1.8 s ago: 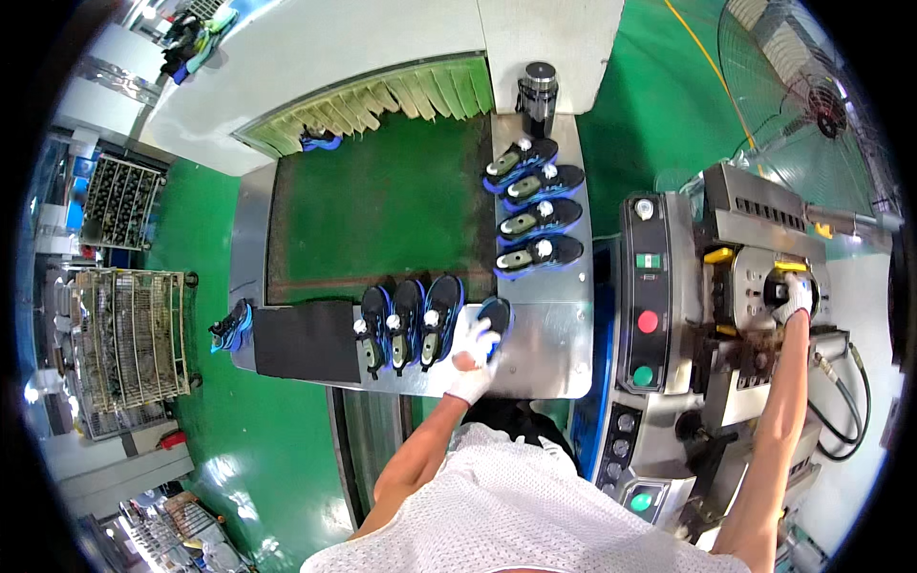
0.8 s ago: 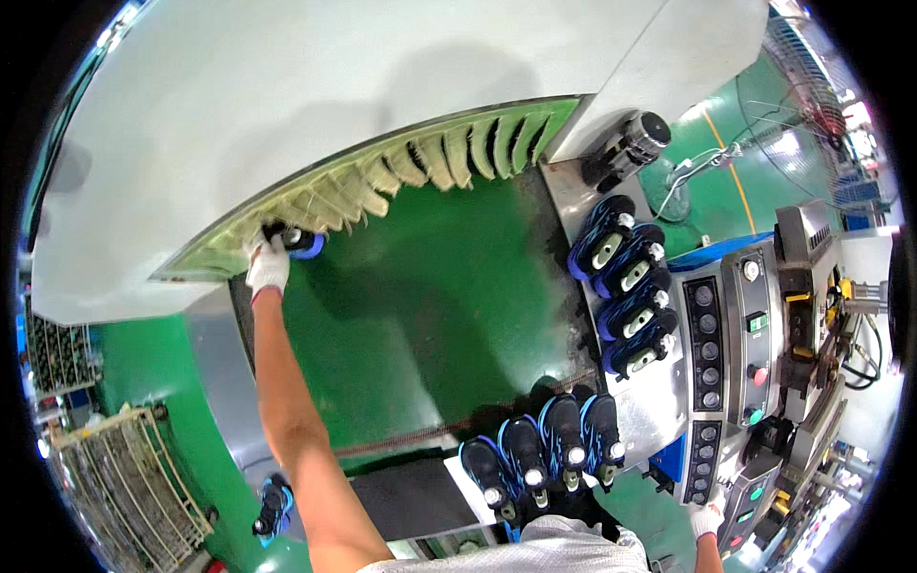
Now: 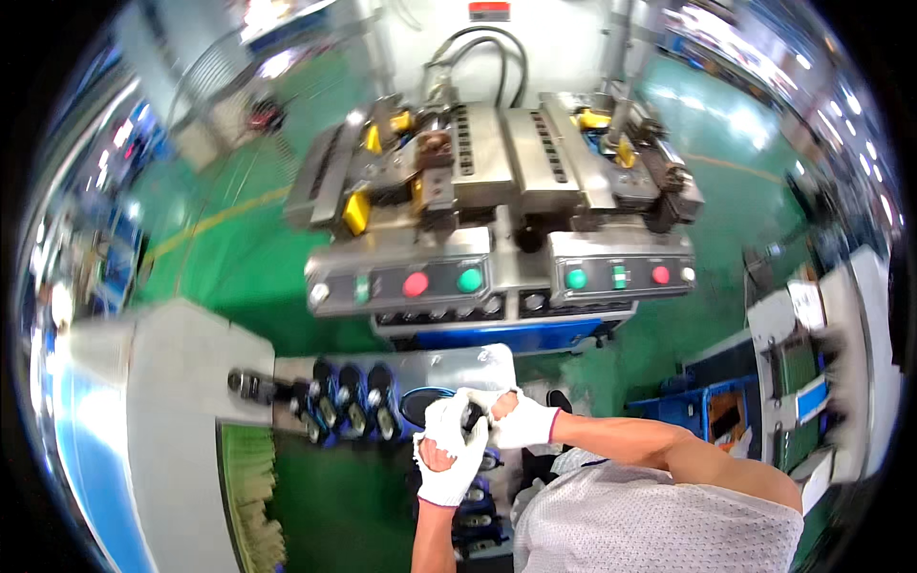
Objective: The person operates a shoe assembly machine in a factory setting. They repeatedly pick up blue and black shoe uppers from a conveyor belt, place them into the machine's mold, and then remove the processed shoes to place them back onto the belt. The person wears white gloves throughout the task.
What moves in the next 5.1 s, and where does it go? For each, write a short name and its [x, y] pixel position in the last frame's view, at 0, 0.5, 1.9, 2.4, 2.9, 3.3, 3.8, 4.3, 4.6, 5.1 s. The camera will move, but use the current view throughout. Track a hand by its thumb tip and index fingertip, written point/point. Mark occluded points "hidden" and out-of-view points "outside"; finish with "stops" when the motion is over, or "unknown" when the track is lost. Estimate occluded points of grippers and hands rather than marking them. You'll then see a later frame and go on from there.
black and blue shoe: [452, 457] [452, 457] [452, 457] [452, 457] [434, 450] [515, 392] [793, 364] [827, 350] [823, 360] hidden
black and blue shoe: [434, 410] [683, 280] [580, 172] hidden hidden hidden hidden hidden hidden hidden
black and blue shoe: hidden [629, 155] [466, 416] [463, 418] [445, 418] [545, 388] [790, 423] [824, 422] [830, 421] hidden
left hand: [483, 425]/[466, 404] [609, 212]/[593, 182] [473, 425]/[445, 439] [493, 431]/[465, 441] [471, 450]/[440, 457] [527, 425]/[497, 408] [764, 382]/[774, 349] [813, 374]/[813, 350] [679, 380]/[679, 371] [382, 510]/[374, 500]
right hand: [477, 437]/[467, 404] [698, 298]/[683, 287] [580, 168]/[590, 171] [568, 308]/[554, 270] [466, 438]/[464, 408] [551, 398]/[566, 411] [778, 436]/[774, 441] [821, 421]/[820, 440] [740, 389]/[740, 381] [616, 377]/[617, 363]

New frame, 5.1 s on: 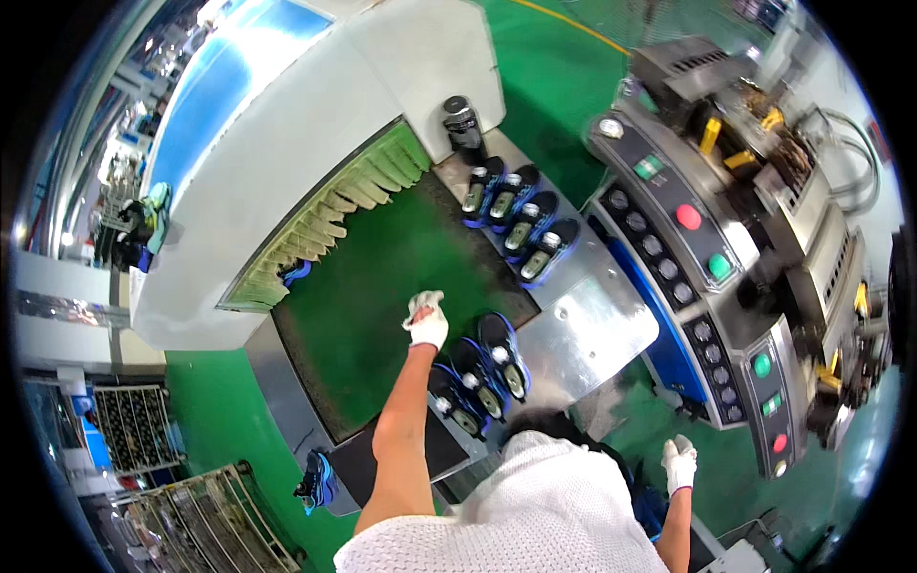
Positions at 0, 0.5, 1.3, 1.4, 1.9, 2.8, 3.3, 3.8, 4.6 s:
black and blue shoe: hidden hidden hidden hidden [800, 130] [751, 135] [758, 116] [574, 302] [537, 336]
black and blue shoe: [295, 271] [301, 262] [414, 321] [471, 303] [787, 326] [835, 295] [821, 244] [742, 139] [731, 128]
left hand: [434, 307]/[438, 294] [283, 267]/[279, 273] [419, 331]/[413, 325] [483, 335]/[478, 326] [699, 202]/[703, 158] [725, 145]/[734, 118] [735, 119]/[733, 91] [574, 313]/[556, 301] [451, 324]/[442, 312]
right hand: [669, 443]/[678, 436] [684, 462]/[690, 455] [484, 372]/[488, 330] [490, 356]/[493, 314] [756, 363]/[743, 332] [815, 341]/[788, 318] [799, 278]/[792, 270] [730, 133]/[733, 143] [672, 276]/[686, 232]

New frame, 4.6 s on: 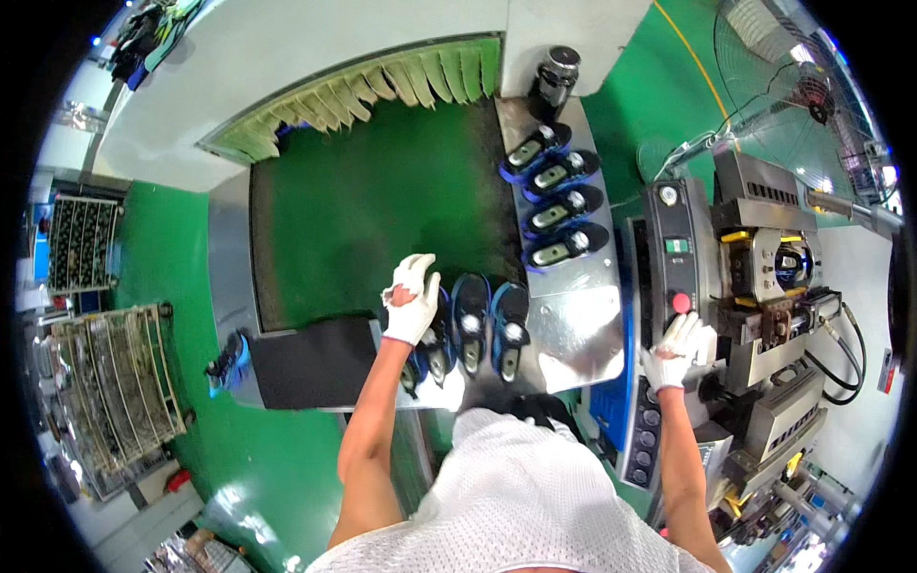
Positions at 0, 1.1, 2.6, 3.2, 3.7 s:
black and blue shoe: hidden hidden [754, 448] [721, 468] [547, 325]
black and blue shoe: [291, 130] [282, 152] outside [780, 496] [768, 445]
left hand: [436, 275]/[432, 259] [261, 146]/[255, 144] [747, 447]/[760, 421] [710, 464]/[725, 439] [556, 338]/[529, 313]
right hand: [659, 340]/[694, 313] [460, 307]/[485, 288] outside/[636, 559] [758, 474]/[750, 471] [756, 433]/[750, 442]

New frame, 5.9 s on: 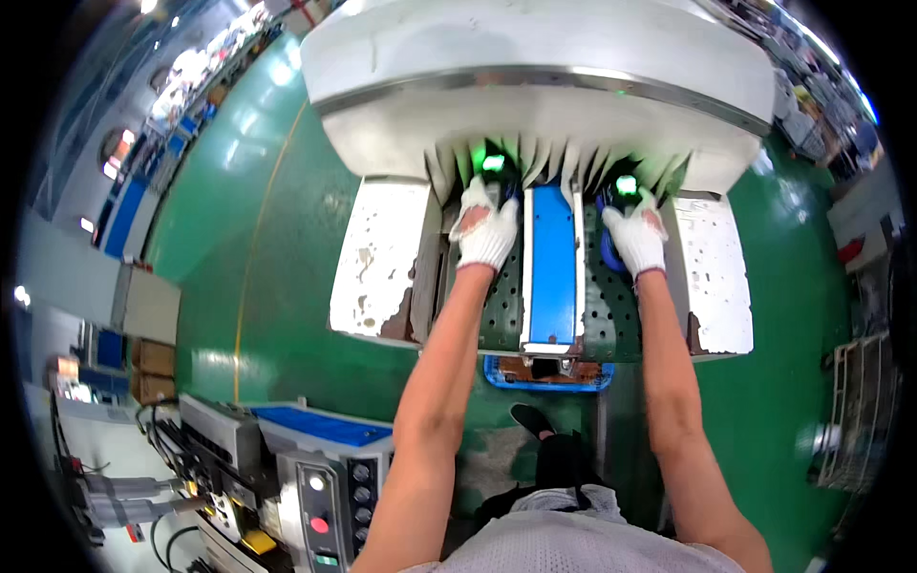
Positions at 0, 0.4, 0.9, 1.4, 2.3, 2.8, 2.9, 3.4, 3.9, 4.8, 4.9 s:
black and blue shoe: [497, 179] [506, 215] hidden hidden hidden hidden hidden hidden hidden hidden hidden
black and blue shoe: [619, 212] [626, 248] hidden hidden hidden hidden hidden hidden hidden hidden hidden
left hand: [520, 215]/[481, 189] [429, 506]/[431, 507] outside outside outside outside outside outside outside outside outside
right hand: [612, 221]/[646, 203] [469, 421]/[455, 399] [448, 493]/[430, 479] [433, 512]/[430, 496] outside outside outside outside/[288, 570] outside outside outside

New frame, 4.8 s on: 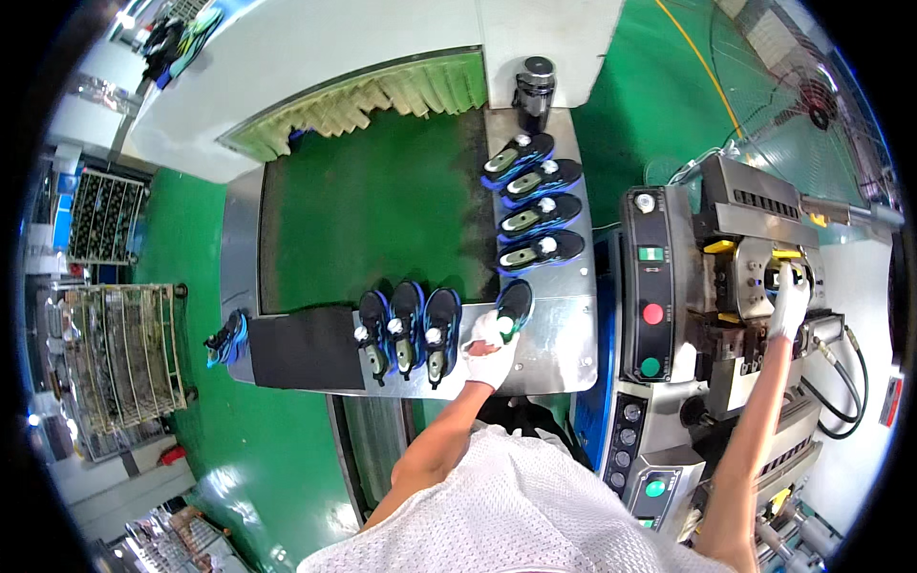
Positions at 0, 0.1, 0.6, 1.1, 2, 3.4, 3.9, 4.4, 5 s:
black and blue shoe: [441, 334] [441, 334] [466, 318] [534, 356] outside hidden hidden outside outside
black and blue shoe: [510, 311] [519, 311] [520, 325] [530, 397] outside hidden hidden outside outside
black and blue shoe: hidden hidden hidden hidden hidden hidden hidden [747, 562] [737, 501]
black and blue shoe: [298, 136] [298, 136] [298, 136] hidden hidden [320, 125] [313, 167] [588, 535] outside
left hand: [517, 338]/[497, 314] [520, 339]/[502, 312] [475, 351]/[469, 319] [501, 379]/[530, 346] outside [314, 121]/[308, 127] [333, 193]/[330, 192] [595, 455]/[630, 454] [736, 493]/[753, 465]
right hand: [782, 275]/[793, 271] [735, 310]/[768, 302] [500, 354]/[538, 336] [514, 410]/[534, 418] outside [519, 507]/[526, 509] [496, 413]/[521, 397] [550, 443]/[564, 429] outside

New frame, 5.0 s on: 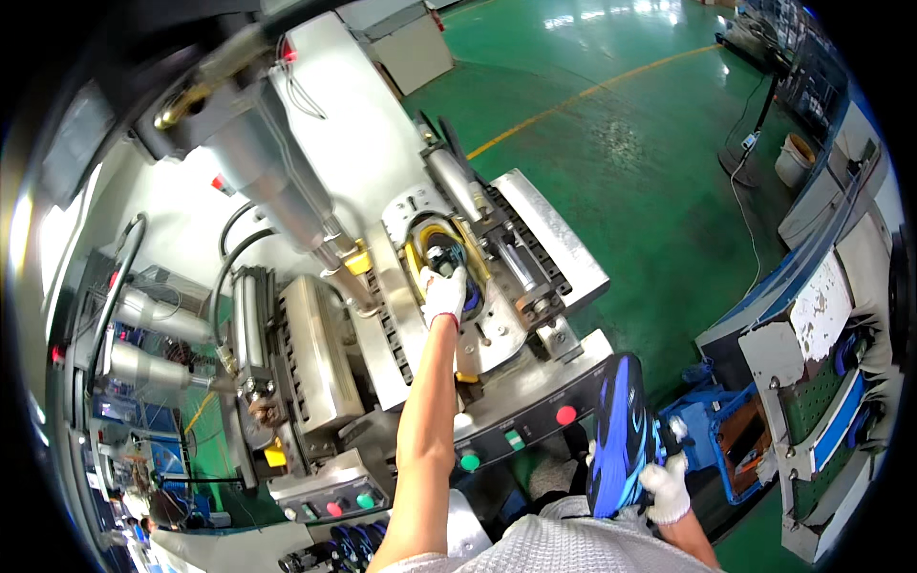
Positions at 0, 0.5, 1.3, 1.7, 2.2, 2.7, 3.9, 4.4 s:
black and blue shoe: outside outside outside outside outside [565, 509] hidden hidden
black and blue shoe: [453, 272] [421, 333] [449, 567] outside outside [609, 519] hidden hidden
black and blue shoe: [626, 435] [531, 333] [430, 271] hidden hidden hidden hidden hidden
left hand: [453, 273]/[422, 274] [422, 364]/[404, 342] [476, 562]/outside outside outside [572, 536]/[551, 505] [444, 552]/[437, 548] outside
right hand: [638, 473]/[612, 429] [540, 346]/[542, 336] [433, 305]/[435, 267] [489, 472]/[447, 449] outside/[483, 554] [610, 529]/[631, 513] [623, 484]/[623, 461] [609, 497]/[618, 475]

